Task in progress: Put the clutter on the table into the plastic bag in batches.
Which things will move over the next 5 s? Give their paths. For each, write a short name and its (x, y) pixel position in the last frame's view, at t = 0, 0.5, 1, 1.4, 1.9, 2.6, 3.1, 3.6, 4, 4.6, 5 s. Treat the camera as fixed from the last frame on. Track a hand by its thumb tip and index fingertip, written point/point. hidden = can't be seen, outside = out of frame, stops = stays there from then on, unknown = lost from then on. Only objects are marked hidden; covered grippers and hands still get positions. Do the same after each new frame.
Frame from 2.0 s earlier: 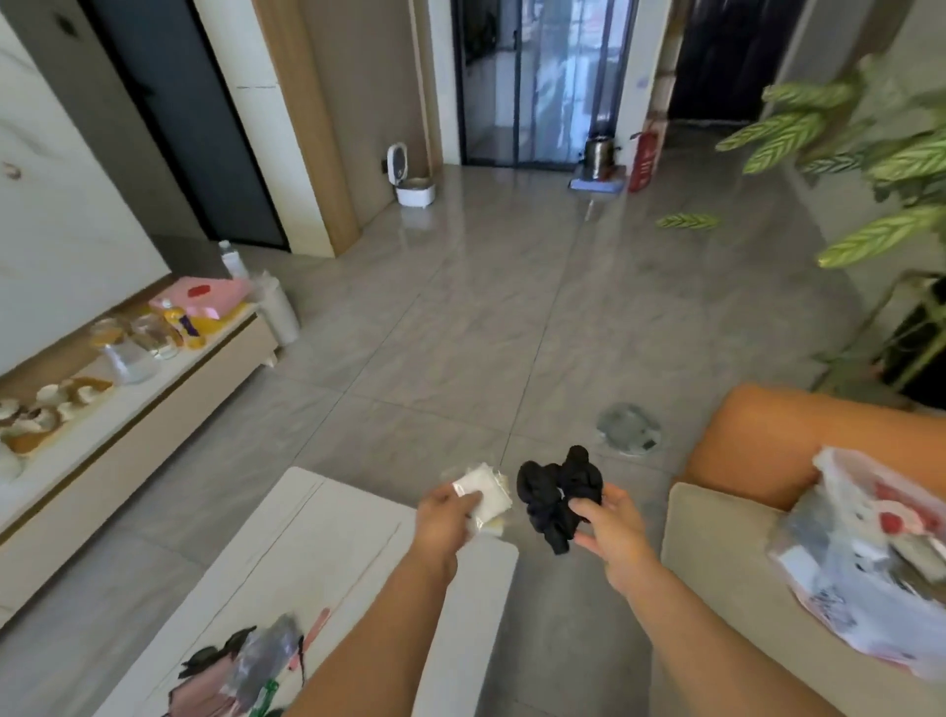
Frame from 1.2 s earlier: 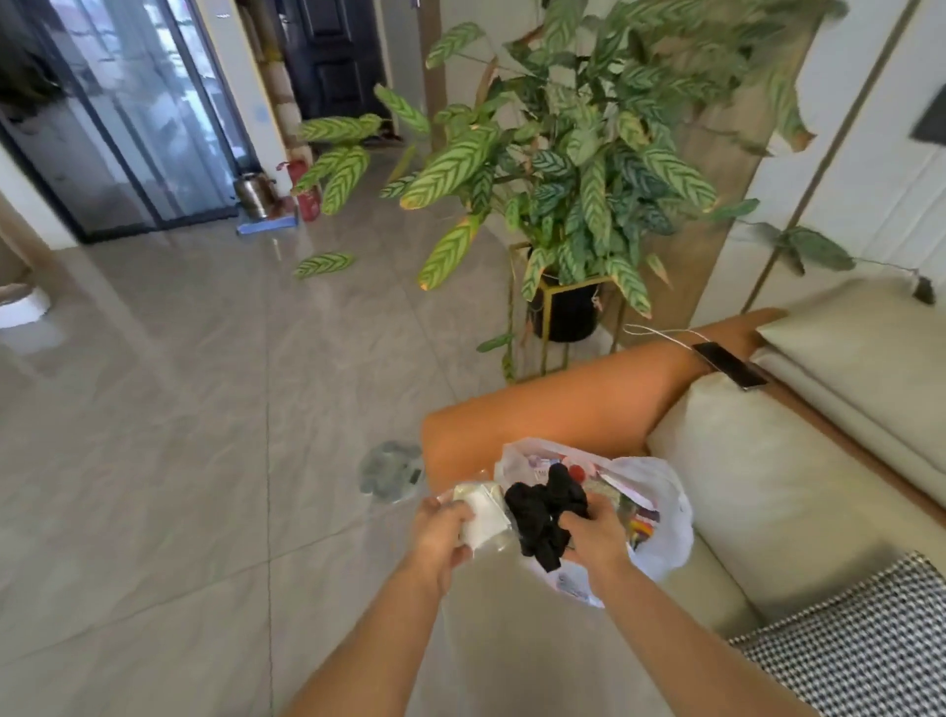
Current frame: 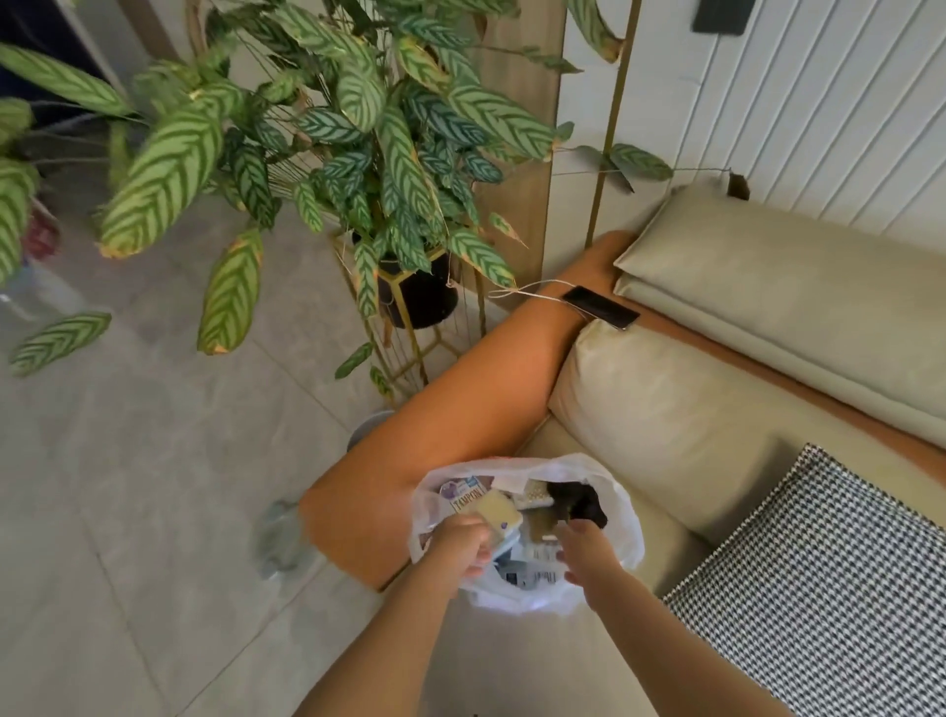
left hand: (485, 533)/(491, 529) outside outside unknown
right hand: (555, 529)/(552, 530) (490, 690)/(496, 700) outside outside unknown

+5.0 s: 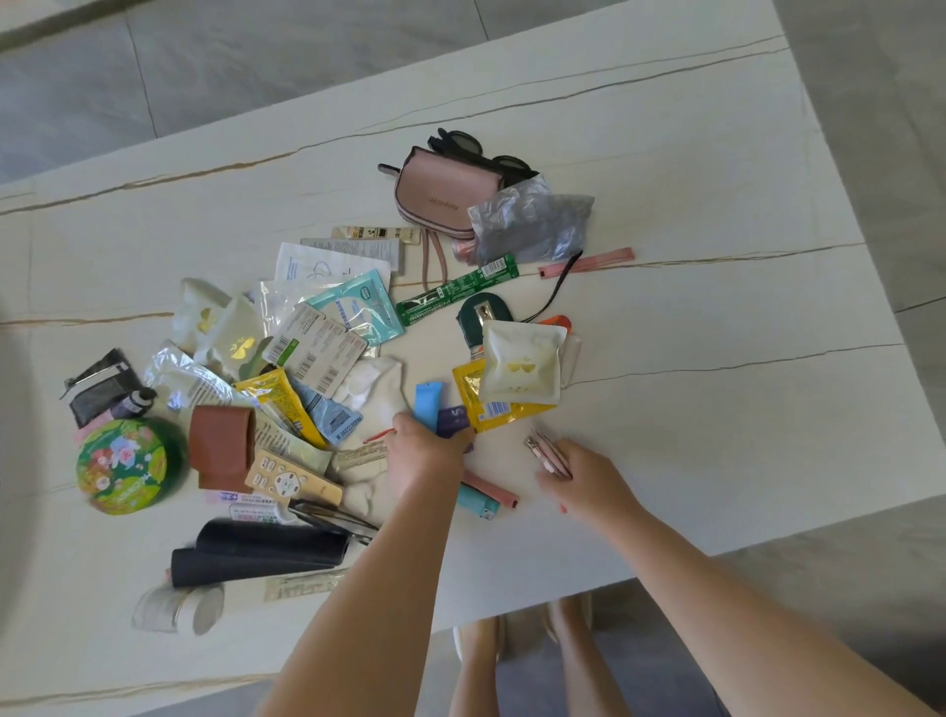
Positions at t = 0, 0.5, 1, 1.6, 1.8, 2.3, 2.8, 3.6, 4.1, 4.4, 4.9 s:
blue tube: (429, 404) (474, 415) hidden hidden hidden hidden outside outside outside outside hidden
purple packet: (452, 420) (522, 452) hidden hidden hidden hidden outside hidden hidden hidden hidden
bunch of pink and clear sachets: (547, 455) (645, 456) hidden hidden hidden hidden hidden hidden hidden hidden hidden
left hand: (468, 427)/(426, 428) (529, 463)/(527, 452) unknown
right hand: (539, 472)/(546, 469) (638, 455)/(620, 474) unknown

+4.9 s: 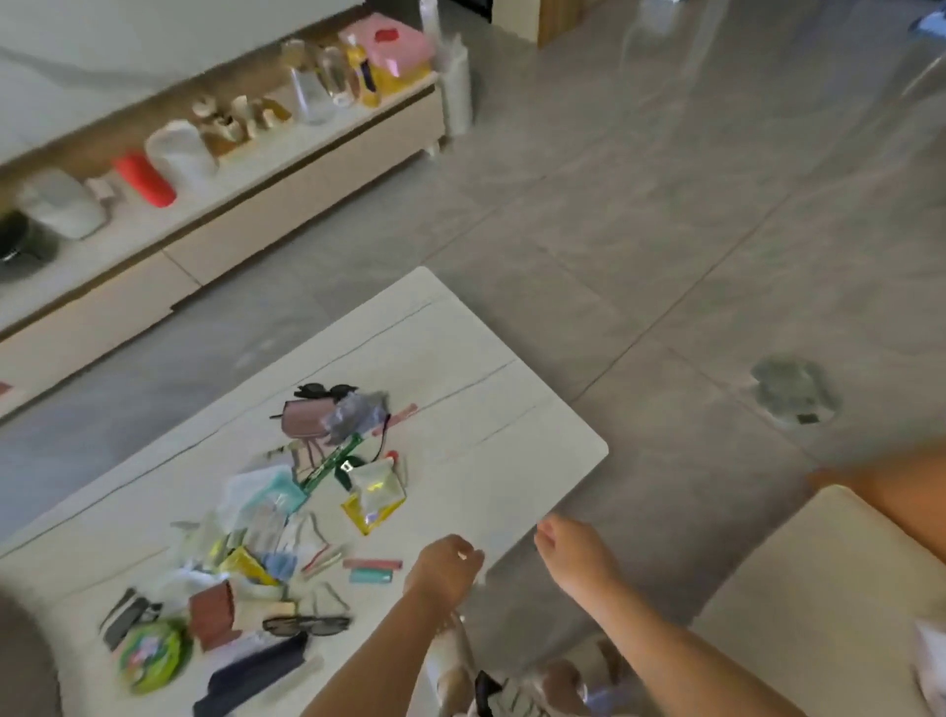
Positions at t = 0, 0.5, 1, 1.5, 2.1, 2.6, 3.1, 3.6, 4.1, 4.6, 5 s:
small teal tube: (371, 575) (371, 575) (371, 575) (363, 580) (335, 547) (334, 534) (346, 504) (350, 512) (338, 476) (451, 389) (722, 335)
pink stick sachet: (372, 563) (372, 563) (372, 563) (362, 563) (373, 509) (360, 472) (417, 470) (420, 479) (456, 454) (622, 414) (928, 461)
beige stick sachet: (324, 562) (324, 562) (324, 562) (324, 562) (304, 574) hidden hidden hidden (343, 471) (458, 400) (730, 371)
yellow square packet: (364, 513) (364, 513) (364, 513) (364, 513) (364, 513) (364, 513) (375, 503) (375, 505) (374, 478) (499, 413) (773, 376)
white pouch with gold logo: (377, 485) (377, 485) (377, 485) (377, 485) (377, 485) (370, 492) (413, 496) (414, 495) (430, 460) (580, 406) (861, 420)
left hand: (482, 550)/(475, 556) (351, 593)/(353, 603) (360, 581)/(360, 587) (355, 576)/(352, 584) (330, 563)/(323, 549) (335, 526)/(328, 534) (361, 502)/(343, 507) (366, 507)/(357, 511) (359, 483)/(352, 477) (477, 418)/(476, 398) (758, 372)/(750, 354)
right hand: (541, 527)/(540, 530) (386, 554)/(391, 547) (378, 557)/(379, 550) (359, 560)/(369, 556) (378, 515)/(379, 507) (362, 489)/(359, 455) (401, 491)/(418, 480) (402, 485)/(419, 479) (440, 452)/(432, 443) (611, 400)/(600, 400) (936, 437)/(909, 424)

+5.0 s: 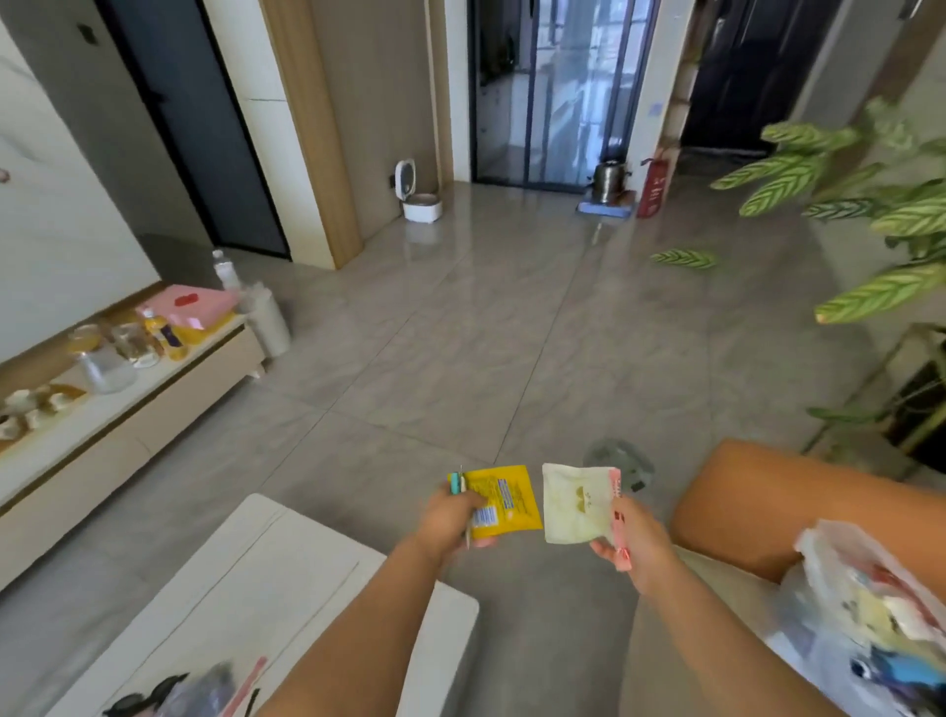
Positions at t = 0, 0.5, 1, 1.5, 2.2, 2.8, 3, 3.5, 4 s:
small teal tube: (457, 483) (705, 462) (865, 547) (920, 615) (927, 635) (927, 635) hidden hidden hidden
pink stick sachet: (618, 517) (870, 581) outside outside hidden hidden hidden hidden hidden
beige stick sachet: (467, 510) (713, 478) (861, 574) hidden hidden hidden hidden hidden hidden
yellow square packet: (501, 500) (746, 499) (893, 597) (896, 615) (873, 611) (873, 611) (873, 611) hidden hidden
white pouch with gold logo: (578, 503) (810, 550) (945, 686) outside outside outside hidden hidden hidden
left hand: (485, 503)/(479, 491) (727, 492)/(733, 480) (879, 576)/(877, 568) (925, 633)/(906, 617) (842, 586)/(852, 593) (547, 577)/(545, 580) (457, 591)/(457, 592) outside outside
right hand: (607, 500)/(595, 496) (856, 571)/(845, 562) outside outside (897, 648)/(885, 634) (599, 589)/(593, 591) (514, 592)/(508, 584) (308, 667)/(308, 668) (241, 716)/outside

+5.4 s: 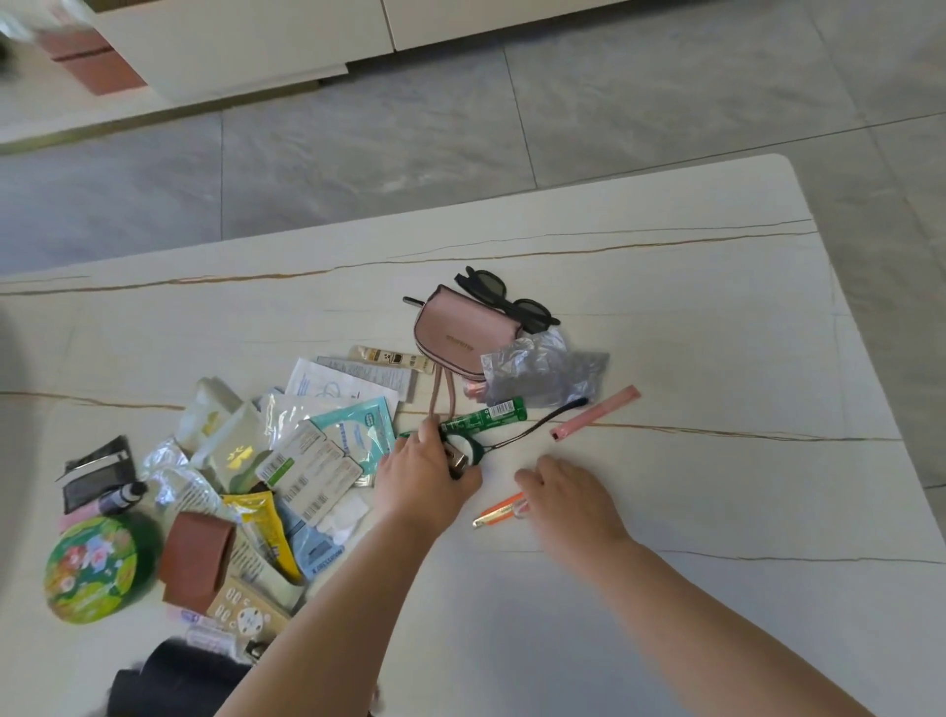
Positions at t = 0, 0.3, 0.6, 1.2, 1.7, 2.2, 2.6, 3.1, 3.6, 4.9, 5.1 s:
dark green tape measure: (461, 451) (476, 432) (483, 439) (504, 480) (609, 501) hidden hidden hidden hidden hidden hidden
green stick sachet: (470, 421) (470, 421) (496, 420) (516, 454) (601, 518) hidden hidden hidden hidden hidden hidden
orange utility knife: (503, 510) (549, 494) (590, 435) (617, 434) (802, 516) hidden hidden hidden hidden hidden hidden
pink stick sachet: (596, 412) (596, 412) (596, 412) (601, 435) (752, 497) hidden hidden hidden hidden hidden hidden
left hand: (474, 456)/(436, 422) (484, 443)/(455, 401) (491, 453)/(461, 410) (528, 489)/(482, 467) (633, 492)/(608, 484) unknown
right hand: (535, 499)/(518, 469) (579, 545)/(580, 519) (604, 448)/(594, 421) (633, 447)/(637, 435) (751, 497)/(747, 480) unknown

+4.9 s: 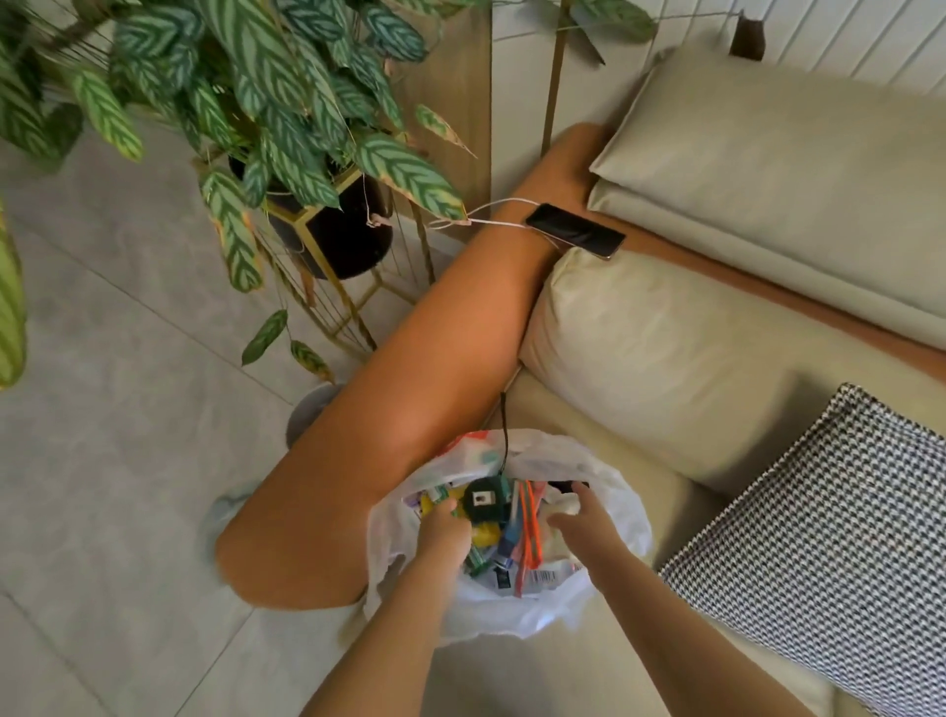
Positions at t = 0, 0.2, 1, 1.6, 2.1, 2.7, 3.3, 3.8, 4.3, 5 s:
white plastic bag: (507, 535) (507, 535) (515, 517) (498, 483) (498, 483) (498, 483) hidden hidden hidden hidden
left hand: (456, 520)/(453, 496) (454, 496)/(452, 480) (441, 381)/(451, 380) (484, 601)/(480, 583) outside unknown
right hand: (553, 519)/(558, 479) (531, 493)/(520, 469) (566, 390)/(553, 383) (565, 546)/(538, 515) outside unknown

